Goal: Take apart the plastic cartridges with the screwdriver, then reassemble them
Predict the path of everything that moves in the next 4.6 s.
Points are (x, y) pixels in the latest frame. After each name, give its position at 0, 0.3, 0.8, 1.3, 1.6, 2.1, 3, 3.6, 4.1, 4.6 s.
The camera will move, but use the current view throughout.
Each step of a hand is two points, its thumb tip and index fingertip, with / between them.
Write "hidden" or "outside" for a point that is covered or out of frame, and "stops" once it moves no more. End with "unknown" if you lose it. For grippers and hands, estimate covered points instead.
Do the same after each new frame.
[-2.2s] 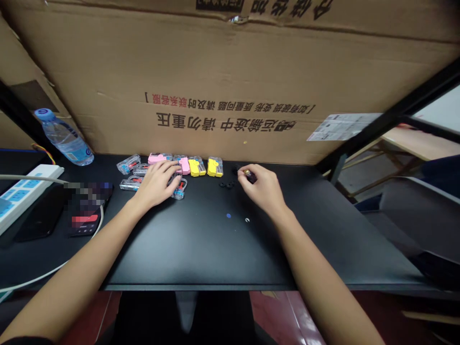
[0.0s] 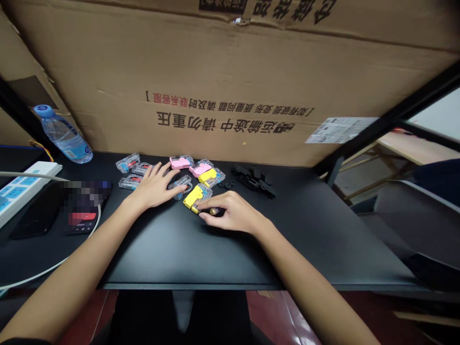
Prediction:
purple screwdriver: (214, 211) (216, 211) (222, 191) (221, 193) (219, 194) (212, 204) (219, 198) (224, 199) (213, 203) (214, 202)
clear cartridge with red and blue insides: (181, 187) (176, 180) (178, 178) (174, 182) (171, 185) (172, 175) stops
yellow cartridge cover: (193, 197) (195, 197) (196, 198) (196, 198) (196, 198) (195, 203) (191, 204) (196, 218) (203, 200) (202, 200)
left hand: (185, 185)/(180, 169) (177, 180)/(175, 166) (169, 170)/(171, 171) (178, 181)/(185, 183) (171, 176)/(179, 179) (197, 218)/(203, 187) (181, 192)/(196, 194) (201, 202)/(207, 184) (204, 207)/(202, 190) (196, 210)/(188, 201)
right hand: (203, 215)/(194, 210) (204, 214)/(195, 212) (215, 189)/(209, 185) (216, 191)/(209, 180) (208, 195)/(204, 179) (201, 217)/(196, 185) (217, 200)/(202, 191) (210, 196)/(202, 189) (203, 206)/(197, 199) (204, 204)/(199, 198)

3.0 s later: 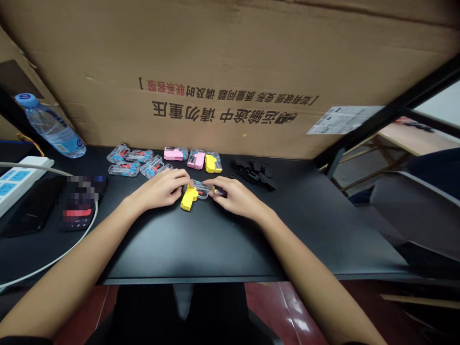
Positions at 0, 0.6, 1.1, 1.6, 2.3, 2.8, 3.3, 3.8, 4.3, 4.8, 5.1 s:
purple screwdriver: (218, 192) (223, 193) (211, 197) (213, 196) (216, 195) (213, 196) (229, 189) (232, 186) (230, 183) (227, 184) (226, 183)
clear cartridge with yellow end: (198, 190) (196, 190) (191, 187) (190, 188) (193, 185) (189, 187) (189, 189) stops
yellow cartridge cover: (189, 198) (195, 213) (201, 195) (201, 194) (202, 193) (202, 197) (205, 197) stops
left hand: (179, 187)/(194, 188) (200, 197)/(205, 178) (202, 201)/(200, 184) (194, 205)/(186, 196) (191, 193)/(195, 171) (204, 197)/(206, 188) (204, 205)/(206, 188) (204, 208)/(206, 190) stops
right hand: (215, 194)/(201, 185) (208, 190)/(200, 183) (201, 200)/(195, 193) (203, 198)/(197, 192) (204, 197)/(198, 189) (199, 201)/(199, 198) (217, 187)/(208, 187) (227, 167)/(214, 188) (223, 164)/(215, 186) stops

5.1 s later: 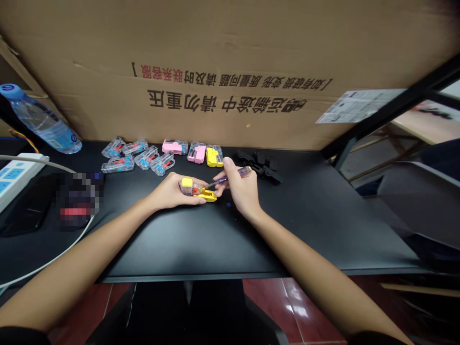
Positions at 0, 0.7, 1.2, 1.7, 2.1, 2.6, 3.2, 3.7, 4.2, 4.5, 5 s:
right hand: (223, 157)/(214, 179) (220, 154)/(215, 175) (216, 160)/(213, 179) (222, 157)/(217, 178) (224, 155)/(220, 177) (220, 157)/(216, 180) (214, 157)/(213, 180) (214, 159)/(213, 179) (221, 157)/(217, 180) (219, 160)/(215, 184) (217, 161)/(211, 184)

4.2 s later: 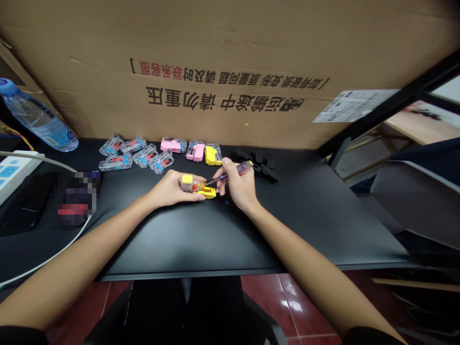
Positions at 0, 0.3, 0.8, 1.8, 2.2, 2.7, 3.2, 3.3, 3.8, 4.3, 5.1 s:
purple screwdriver: (226, 174) (228, 176) (226, 176) (225, 181) (227, 181) (236, 176) (239, 169) (230, 170) (214, 190) (221, 179) (219, 186)
yellow cartridge cover: (207, 192) (206, 189) (206, 189) (200, 183) (201, 185) (203, 185) (203, 184) (203, 182) (201, 181) (204, 184) (206, 193)
left hand: (204, 199)/(205, 182) (204, 195)/(204, 179) (203, 196)/(204, 180) (203, 191)/(201, 177) (202, 192)/(201, 178) (203, 194)/(202, 176) (203, 191)/(201, 176) (202, 190)/(201, 175) (198, 188)/(200, 176) (200, 191)/(202, 177) (201, 199)/(206, 170)
right hand: (220, 155)/(216, 178) (218, 158)/(214, 182) (216, 159)/(210, 182) (206, 170)/(203, 189) (207, 169)/(206, 189) (219, 161)/(212, 177) (229, 157)/(217, 172) (220, 164)/(213, 173) (202, 189)/(203, 191) (216, 179)/(213, 180) (207, 186)/(203, 186)

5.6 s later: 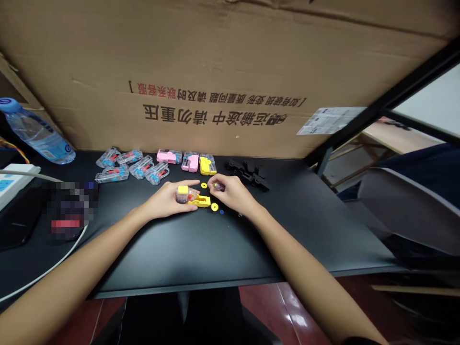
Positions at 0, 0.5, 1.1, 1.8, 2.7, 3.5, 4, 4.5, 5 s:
purple screwdriver: (217, 186) (218, 184) (223, 199) (217, 180) (220, 180) (206, 197) stops
clear cartridge with yellow end: (187, 195) (185, 191) (183, 187) (183, 188) (181, 179) (181, 180) (180, 178) stops
yellow cartridge cover: (201, 201) (199, 197) (196, 192) (195, 190) (195, 190) (192, 196) stops
small yellow disc: (214, 207) (214, 207) (214, 211) (210, 175) hidden hidden hidden hidden hidden
left hand: (197, 209)/(201, 183) (195, 203)/(198, 187) (193, 197)/(194, 186) (191, 197)/(193, 188) (193, 186)/(189, 179) (190, 180)/(183, 183) (191, 182)/(183, 182) (190, 179)/(180, 181) (190, 177)/(182, 180)
right hand: (211, 189)/(209, 189) (213, 180)/(209, 177) (210, 213)/(216, 209) (205, 181)/(206, 186) (207, 181)/(205, 182) (192, 199)/(192, 198) (191, 202)/(188, 191) (191, 201)/(187, 190) (194, 199)/(188, 189)

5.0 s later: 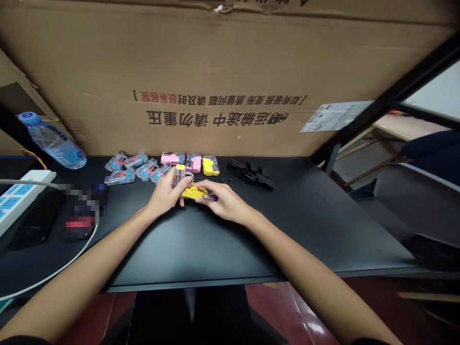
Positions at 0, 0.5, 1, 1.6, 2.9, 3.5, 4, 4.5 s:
purple screwdriver: (211, 197) (211, 197) (251, 170) (253, 171) (216, 166) (221, 182) (222, 184) (204, 198)
clear cartridge with yellow end: (182, 176) (181, 175) (183, 186) (183, 185) (173, 185) (157, 207) stops
yellow cartridge cover: (194, 193) (194, 192) (239, 167) (243, 175) stops
clear cartridge with yellow cover: (211, 166) (211, 166) (211, 166) (211, 166) (210, 162) (202, 176) (201, 180) (185, 193)
left hand: (192, 178)/(185, 181) (188, 175)/(182, 177) (191, 186)/(188, 175) (185, 186)/(184, 181) (176, 185)/(179, 185) (159, 195)/(166, 200) (161, 185)/(169, 186) (187, 187)/(192, 185)
right hand: (197, 199)/(191, 190) (198, 198)/(193, 186) (238, 172)/(241, 164) (246, 174)/(251, 172) (210, 167)/(217, 159) (207, 183)/(205, 172) (207, 188)/(202, 177) (196, 202)/(187, 191)

